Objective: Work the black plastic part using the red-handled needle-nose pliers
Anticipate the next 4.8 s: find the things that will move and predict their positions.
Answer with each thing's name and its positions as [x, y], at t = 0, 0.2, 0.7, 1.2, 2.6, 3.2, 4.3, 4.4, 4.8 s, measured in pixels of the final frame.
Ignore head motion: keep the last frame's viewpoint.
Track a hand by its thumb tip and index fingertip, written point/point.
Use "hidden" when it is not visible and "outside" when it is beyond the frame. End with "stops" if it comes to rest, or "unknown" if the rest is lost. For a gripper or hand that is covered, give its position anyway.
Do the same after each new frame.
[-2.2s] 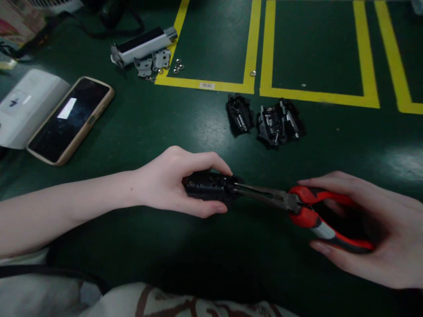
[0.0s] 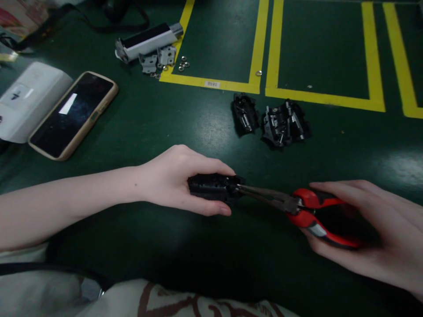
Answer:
red-handled needle-nose pliers: [306, 209] [304, 204] [307, 203] [305, 209] [310, 214] [310, 215] [302, 208] [303, 207] [299, 193]
black plastic part: [215, 188] [215, 187] [215, 189] [219, 201] [220, 200] [220, 199] [220, 190] [222, 188] [224, 176]
left hand: [229, 212]/[237, 183] [228, 214]/[235, 191] [231, 218]/[236, 193] [237, 233]/[240, 204] [235, 230]/[242, 196] [236, 227]/[247, 194] [235, 218]/[244, 188] [238, 214]/[240, 188] [242, 207]/[241, 171]
right hand: [307, 224]/[304, 184] [304, 222]/[304, 183] [302, 214]/[299, 182] [291, 219]/[295, 180] [291, 219]/[304, 177] [290, 223]/[290, 183] [295, 220]/[290, 185] [294, 217]/[291, 183] [289, 204]/[286, 168]

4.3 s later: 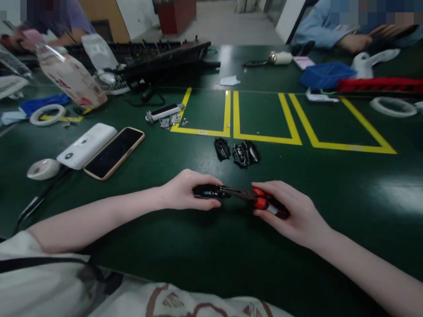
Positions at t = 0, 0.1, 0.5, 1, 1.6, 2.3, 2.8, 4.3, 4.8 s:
red-handled needle-nose pliers: [258, 199] [259, 199] [258, 193] [257, 190] [256, 189] [255, 193] [251, 195] stops
black plastic part: [210, 192] [211, 191] [212, 185] [213, 184] [212, 183] [209, 184] [212, 186] [212, 187] [211, 190]
left hand: [219, 207]/[225, 191] [221, 204]/[223, 193] [224, 202]/[224, 183] [222, 196]/[221, 185] [221, 198]/[223, 182] [217, 198]/[224, 175] [202, 188]/[217, 174] [216, 207]/[223, 177] [216, 209]/[223, 178]
right hand: [256, 208]/[249, 186] [256, 207]/[250, 185] [253, 200]/[248, 178] [250, 197]/[249, 184] [251, 197]/[249, 183] [251, 201]/[249, 187] [246, 205]/[243, 188] stops

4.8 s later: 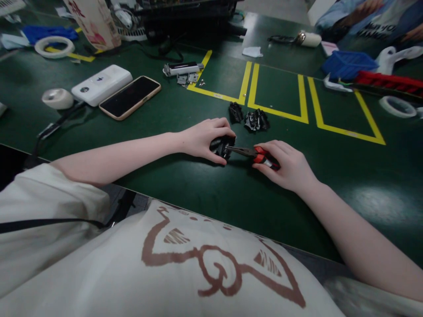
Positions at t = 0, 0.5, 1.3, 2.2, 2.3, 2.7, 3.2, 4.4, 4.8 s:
left hand: [224, 163]/[235, 138] [224, 166]/[234, 141] [218, 162]/[244, 133] [227, 154]/[230, 144] [227, 153]/[229, 145] [224, 153]/[230, 144] [226, 152]/[232, 143] [226, 154]/[230, 147] [224, 155]/[230, 146]

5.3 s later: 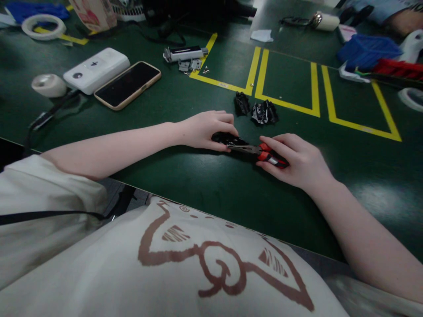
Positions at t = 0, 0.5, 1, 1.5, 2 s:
red-handled needle-nose pliers: [264, 152] [269, 152] [313, 128] [271, 151] [268, 152]
right hand: [258, 162]/[257, 138] [266, 160]/[274, 156] [294, 135]/[299, 137] [266, 157]/[262, 140] [258, 162]/[259, 143]

